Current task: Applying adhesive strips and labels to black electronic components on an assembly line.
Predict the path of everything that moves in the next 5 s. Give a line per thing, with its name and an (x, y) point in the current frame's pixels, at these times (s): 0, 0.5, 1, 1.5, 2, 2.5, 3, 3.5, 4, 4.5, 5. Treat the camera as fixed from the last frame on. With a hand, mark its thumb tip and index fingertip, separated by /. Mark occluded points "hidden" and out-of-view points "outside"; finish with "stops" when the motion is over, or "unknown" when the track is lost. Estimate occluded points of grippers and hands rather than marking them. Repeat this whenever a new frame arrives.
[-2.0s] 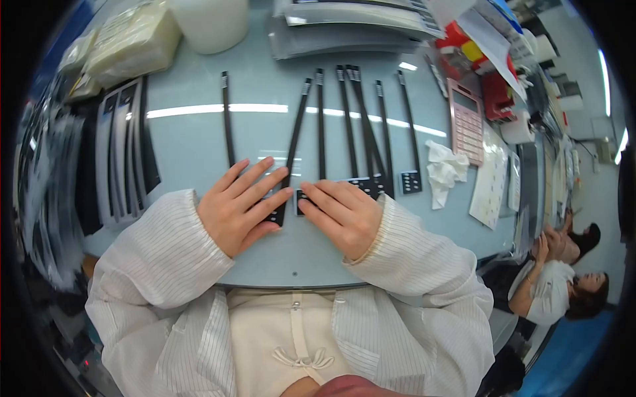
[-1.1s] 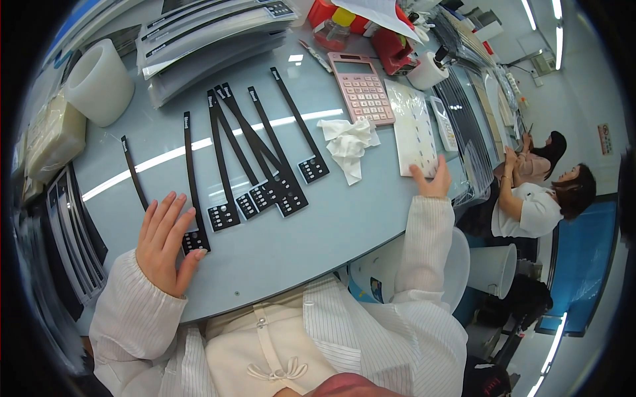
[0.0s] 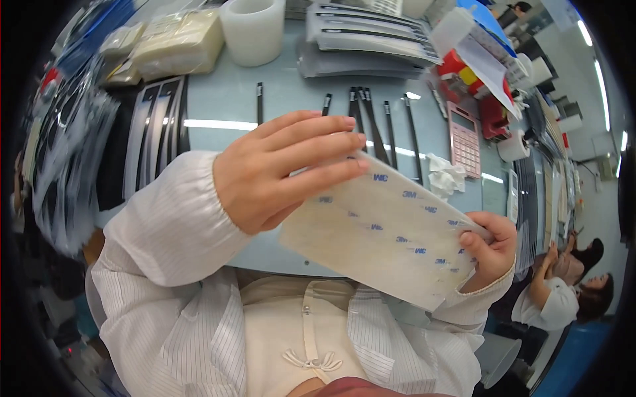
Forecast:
stack of white 3M adhesive sheets: (383, 230) (364, 214) (359, 229) (346, 247) (337, 258) (330, 267) (324, 269) (334, 263) (349, 261) (336, 272) (325, 264)
clear plastic bag: (383, 230) (364, 214) (359, 229) (346, 247) (337, 258) (330, 267) (324, 269) (334, 263) (349, 261) (336, 272) (325, 264)
left hand: (310, 178)/(357, 163) (280, 170)/(294, 161) (280, 227)/(286, 195) (284, 257)/(284, 239) (283, 269)/(277, 251) (281, 274)/(275, 272) (269, 275)/(247, 268) (268, 242)/(266, 238) (259, 250)/(295, 230) (261, 262)/(275, 253) (277, 264)/(281, 262)
right hand: (462, 239)/(458, 222) (446, 218)/(441, 203) (425, 221)/(421, 209) (399, 231)/(392, 222) (384, 237)/(380, 227) (374, 238)/(370, 229) (376, 240)/(371, 229) (399, 235)/(393, 223) (416, 235)/(408, 224) (404, 240)/(395, 231) (406, 258)/(414, 213)

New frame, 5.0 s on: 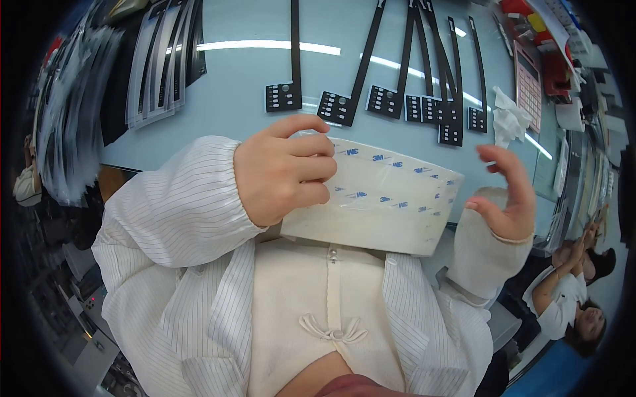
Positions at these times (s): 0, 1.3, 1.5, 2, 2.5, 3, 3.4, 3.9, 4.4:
stack of white 3M adhesive sheets: (373, 197) (359, 204) (350, 198) (347, 198) (357, 194) (365, 205) (379, 197) (372, 193) (369, 192)
clear plastic bag: (373, 197) (359, 204) (350, 198) (347, 198) (357, 194) (365, 205) (379, 197) (372, 193) (369, 192)
piece of clear tape: hidden hidden hidden (255, 203) (242, 181) (368, 198) (389, 203) (425, 192) hidden
left hand: (307, 191)/(313, 189) (313, 204)/(324, 199) (295, 214)/(310, 213) (228, 212)/(232, 210) (190, 185)/(229, 172) (318, 245)/(370, 189) (323, 215)/(360, 172) (318, 194)/(312, 122) (310, 181)/(298, 129)
right hand: (464, 206)/(480, 152) (355, 213)/(363, 205) (356, 214)/(364, 205) (367, 219)/(374, 211) (375, 216)/(376, 206) (367, 237)/(373, 192) (394, 214)/(401, 205) (444, 189)/(449, 182) (408, 168)/(411, 162)

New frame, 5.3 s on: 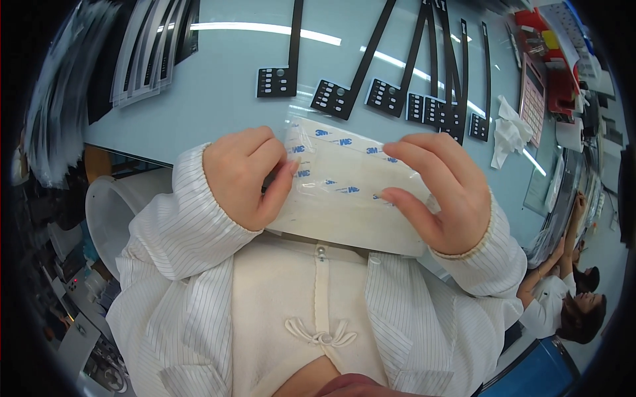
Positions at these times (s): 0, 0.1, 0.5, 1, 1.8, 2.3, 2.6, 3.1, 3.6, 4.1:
stack of white 3M adhesive sheets: (353, 189) (354, 186) (340, 201) (317, 205) (324, 211) (322, 213) (321, 211) (314, 216) stops
clear plastic bag: (353, 189) (354, 186) (340, 201) (317, 205) (324, 211) (322, 213) (321, 211) (314, 216) stops
left hand: (286, 167)/(269, 170) (287, 170)/(274, 171) (290, 159)/(277, 157) (292, 146)/(286, 148) (273, 183)/(277, 175) (262, 193)/(275, 183) (259, 197)/(268, 187) (237, 196)/(237, 190) (247, 217)/(246, 202) (233, 213)/(229, 169)
right hand: (392, 193)/(396, 147) (369, 195)/(384, 130) (353, 187)/(374, 100) (327, 203)/(312, 179) (320, 184)/(336, 168) (316, 180)/(333, 165) (315, 180)/(333, 167) (305, 186)/(322, 171) (305, 183)/(325, 168) (310, 187)/(330, 169)

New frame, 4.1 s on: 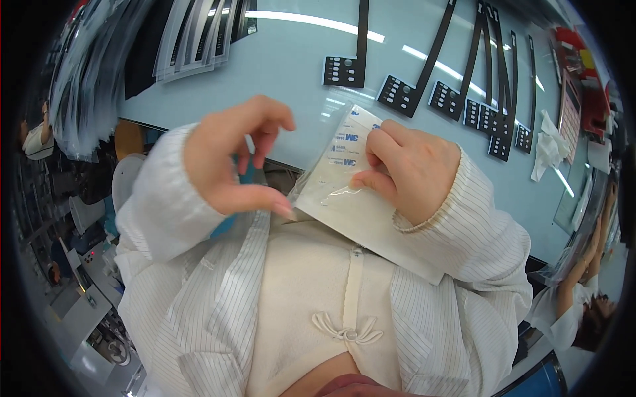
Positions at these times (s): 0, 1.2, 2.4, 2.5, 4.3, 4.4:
stack of white 3M adhesive sheets: (368, 205) (422, 215) (416, 191) (418, 192) (448, 13) (460, 25)
clear plastic bag: (368, 205) (443, 223) (433, 204) (436, 204) (562, 198) (561, 202)
left hand: (289, 200)/(287, 154) (434, 148)/(363, 120) (370, 126)/(391, 123) (374, 131)/(394, 127) outside outside
right hand: (364, 180)/(387, 164) (484, 206)/(492, 153) (457, 189)/(470, 105) (457, 189)/(469, 105) (554, 252)/(555, 253) (550, 249)/(552, 251)

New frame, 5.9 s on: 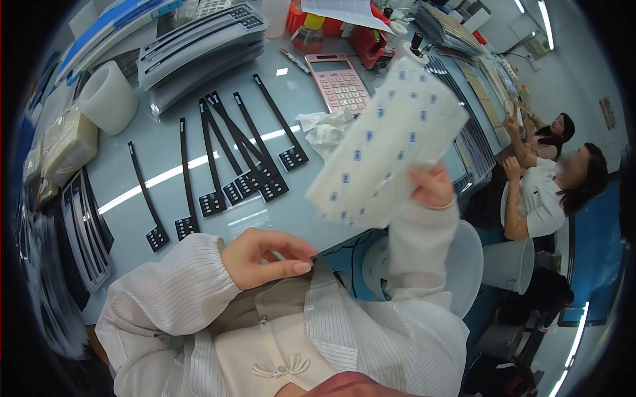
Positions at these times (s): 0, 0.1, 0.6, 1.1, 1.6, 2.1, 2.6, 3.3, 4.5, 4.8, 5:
stack of white 3M adhesive sheets: (390, 144) (430, 134) (416, 142) (420, 128) (414, 125) (410, 125) (361, 150) stops
single 3M adhesive sheet: hidden hidden hidden (456, 117) (457, 113) (453, 110) (431, 101) (230, 235) (202, 236) (203, 248) (195, 230)
left hand: (303, 260)/(312, 241) (282, 271)/(289, 266) (222, 264)/(230, 258) (217, 259)/(224, 252) (215, 255)/(222, 249) (216, 256)/(224, 250) (218, 254)/(227, 250) (137, 191)/(194, 199) (187, 214)/(194, 197) (185, 228)/(193, 208) (167, 206)/(175, 195)
right hand: (411, 174)/(408, 137) (447, 162)/(440, 134) (429, 142)/(428, 132) (453, 132)/(449, 124) (453, 127)/(446, 115) (450, 127)/(443, 117) (450, 111)/(445, 106) (230, 207)/(229, 191) (206, 156)/(210, 161) (203, 175)/(206, 186) (202, 172)/(205, 164)

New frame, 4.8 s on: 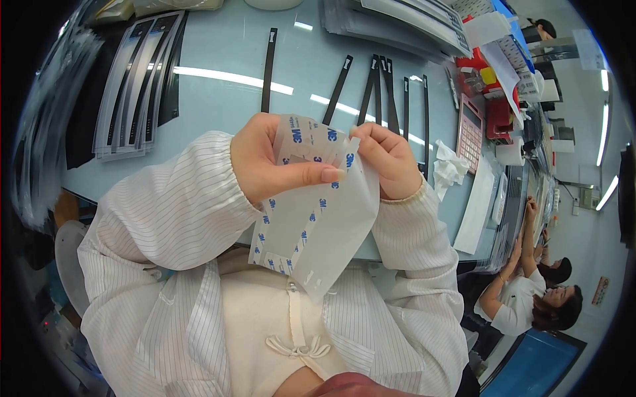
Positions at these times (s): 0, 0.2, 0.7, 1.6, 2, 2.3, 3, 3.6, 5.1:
single 3M adhesive sheet: (316, 203) (325, 182) (298, 176) (290, 194) (289, 197) (282, 199) (272, 211) (318, 187) (324, 131)
narrow 3M adhesive strip: hidden hidden hidden hidden (329, 181) (327, 182) (360, 287) (387, 180) (383, 131)
left hand: (336, 181)/(334, 158) (333, 145)/(325, 131) (322, 98)/(316, 102) (329, 140)/(323, 142) (332, 141)/(322, 143) (334, 137)/(319, 143) (311, 110)/(281, 108) (337, 166)/(309, 121) (321, 164)/(328, 162)
right hand: (360, 133)/(349, 142) (382, 138)/(363, 121) (354, 193)/(337, 180) (358, 176)/(356, 132) (330, 188)/(336, 170) (328, 189)/(340, 176) (341, 274)/(376, 271) (398, 172)/(425, 173) (342, 192)/(416, 143)

